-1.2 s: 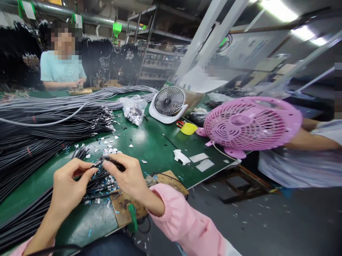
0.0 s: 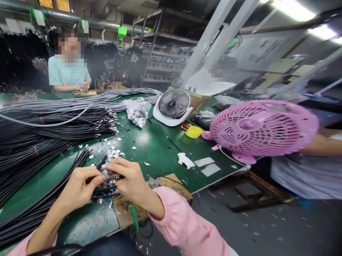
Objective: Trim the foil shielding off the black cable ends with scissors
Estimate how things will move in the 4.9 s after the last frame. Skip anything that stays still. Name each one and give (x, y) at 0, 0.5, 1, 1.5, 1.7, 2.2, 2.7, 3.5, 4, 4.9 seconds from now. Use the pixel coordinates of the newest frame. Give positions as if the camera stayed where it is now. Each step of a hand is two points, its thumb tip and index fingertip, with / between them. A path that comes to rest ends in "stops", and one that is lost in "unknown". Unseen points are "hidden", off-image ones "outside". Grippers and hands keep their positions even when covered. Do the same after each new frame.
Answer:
small dark scissors: (115, 176) (114, 175) (118, 165) (116, 169) (121, 168) (113, 172) (114, 172) (117, 172) (115, 171) (122, 169)
black cable with foil end: (98, 176) (98, 171) (96, 168) (99, 169) (96, 173) (92, 173) (89, 170) (92, 167) (98, 173) (99, 177)
left hand: (105, 175)/(104, 189) (102, 167)/(101, 179) (104, 169)/(99, 174) (101, 170)/(102, 173) (103, 173)/(99, 179) (91, 169)/(95, 175) (89, 168)/(92, 173) (94, 167)/(95, 176) (101, 173)/(102, 177) (104, 177)/(101, 185)
right hand: (115, 170)/(100, 169) (107, 171)/(99, 175) (105, 162)/(107, 167) (109, 169)/(107, 176) (105, 169)/(106, 175) (92, 175)/(105, 183) (100, 169)/(97, 181) (102, 167)/(97, 172) (102, 168)/(108, 176) (104, 170)/(115, 176)

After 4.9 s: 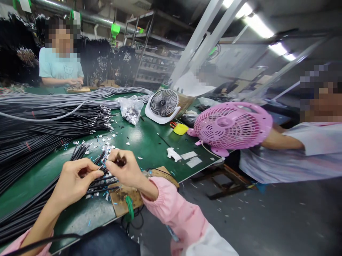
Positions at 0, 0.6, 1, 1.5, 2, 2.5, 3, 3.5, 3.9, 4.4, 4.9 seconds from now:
small dark scissors: (120, 161) (117, 160) (115, 158) (116, 157) (111, 172) (113, 161) (115, 159) (114, 161) (119, 160) (117, 166) (113, 163)
black cable with foil end: (98, 169) (96, 167) (95, 161) (96, 163) (94, 162) (94, 162) (100, 164) (96, 162) (97, 163) (96, 167) (89, 162)
left hand: (103, 169)/(100, 177) (103, 167)/(94, 173) (100, 163)/(92, 167) (100, 165)/(95, 170) (99, 163)/(94, 168) (97, 163)/(93, 168) (106, 167)/(102, 172) (105, 164)/(97, 174) (105, 166)/(94, 175) (105, 168)/(89, 177) (89, 161)/(90, 165)
right hand: (103, 163)/(113, 168) (100, 160)/(107, 168) (105, 157)/(110, 165) (104, 161)/(106, 165) (102, 165)/(96, 172) (103, 159)/(100, 166) (105, 156)/(105, 163) (104, 158)/(101, 160) (105, 155)/(105, 160) (104, 161)/(103, 166) (101, 160)/(95, 161)

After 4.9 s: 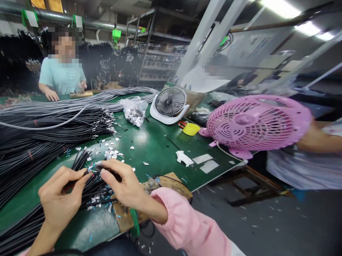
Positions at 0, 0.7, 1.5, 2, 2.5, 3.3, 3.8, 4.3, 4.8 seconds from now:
small dark scissors: (112, 173) (114, 175) (116, 175) (114, 174) (119, 173) (124, 164) (122, 172) (120, 175) (119, 174)
black cable with foil end: (87, 172) (87, 173) (91, 172) (95, 177) (94, 189) (93, 176) (94, 178) stops
left hand: (86, 172)/(88, 176) (87, 171)/(89, 176) (97, 170)/(87, 194) (97, 176)/(96, 182) (100, 186)/(95, 194) (96, 175)/(93, 181) (96, 178)/(93, 184) (97, 178)/(94, 186) (99, 178)/(96, 187)
right hand: (99, 170)/(93, 171) (98, 170)/(90, 174) (102, 169)/(98, 180) (100, 172)/(100, 178) (96, 184)/(105, 191) (109, 163)/(119, 175) (105, 175)/(107, 181) (104, 172)/(100, 178) (106, 172)/(108, 182)

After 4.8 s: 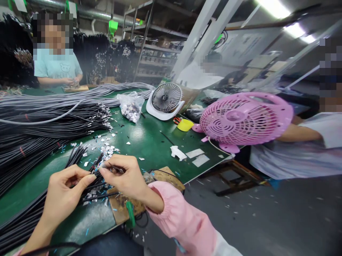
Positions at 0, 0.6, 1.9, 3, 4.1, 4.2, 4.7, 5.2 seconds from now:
small dark scissors: (115, 169) (117, 169) (115, 167) (115, 157) (111, 164) (107, 168) (120, 163) (110, 164)
black cable with foil end: hidden hidden hidden hidden (86, 160) (88, 162) (93, 167) (88, 165)
left hand: (95, 174)/(92, 183) (94, 173)/(93, 182) (95, 172)/(94, 181) (91, 163)/(89, 172) (90, 161)/(88, 160) (90, 162)/(90, 164) (93, 164)/(91, 181) (93, 163)/(84, 179)
right hand: (102, 168)/(105, 177) (103, 169)/(98, 171) (101, 166)/(94, 165) (96, 164)/(97, 154) (98, 160)/(92, 164) (97, 164)/(93, 169) (103, 164)/(106, 174) (98, 163)/(90, 157)

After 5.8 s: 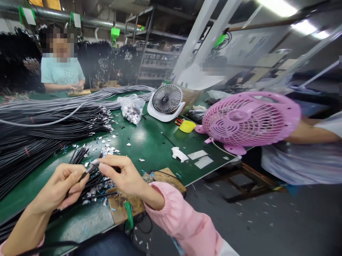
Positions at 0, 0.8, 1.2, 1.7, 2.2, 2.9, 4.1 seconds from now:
small dark scissors: (114, 169) (114, 162) (115, 163) (115, 157) (114, 163) (114, 163) (112, 166)
black cable with foil end: (85, 173) (95, 165) (90, 167) (92, 164) (93, 167) (91, 167) (89, 166)
left hand: (88, 166)/(75, 191) (93, 165)/(96, 166) (95, 162)/(84, 186) (98, 164)/(94, 172) (99, 167)/(96, 179) (90, 167)/(92, 169) (88, 167)/(92, 166)
right hand: (96, 164)/(91, 172) (102, 161)/(102, 167) (93, 162)/(98, 168) (101, 155)/(107, 160) (100, 162)/(100, 167) (97, 163)/(105, 171) (98, 162)/(97, 174)

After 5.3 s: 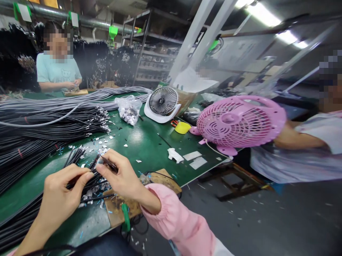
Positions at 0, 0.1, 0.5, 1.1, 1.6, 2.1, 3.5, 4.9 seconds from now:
small dark scissors: (109, 165) (110, 165) (112, 172) (132, 149) (116, 168) (111, 174) (109, 166) (109, 174)
black cable with foil end: (90, 171) (90, 170) (88, 173) (89, 172) (86, 172) (88, 172) (81, 171) (82, 172)
left hand: (89, 172)/(92, 178) (88, 170)/(91, 175) (87, 170)/(93, 177) (84, 170)/(85, 178) (85, 170)/(88, 178) (88, 170)/(86, 189) (83, 172)/(86, 171) (88, 168)/(77, 193)
right hand: (95, 164)/(100, 170) (96, 163)/(100, 172) (95, 173)/(100, 182) (112, 146)/(124, 160) (100, 166)/(101, 178) (97, 173)/(102, 184) (97, 162)/(89, 159) (96, 170)/(95, 185)

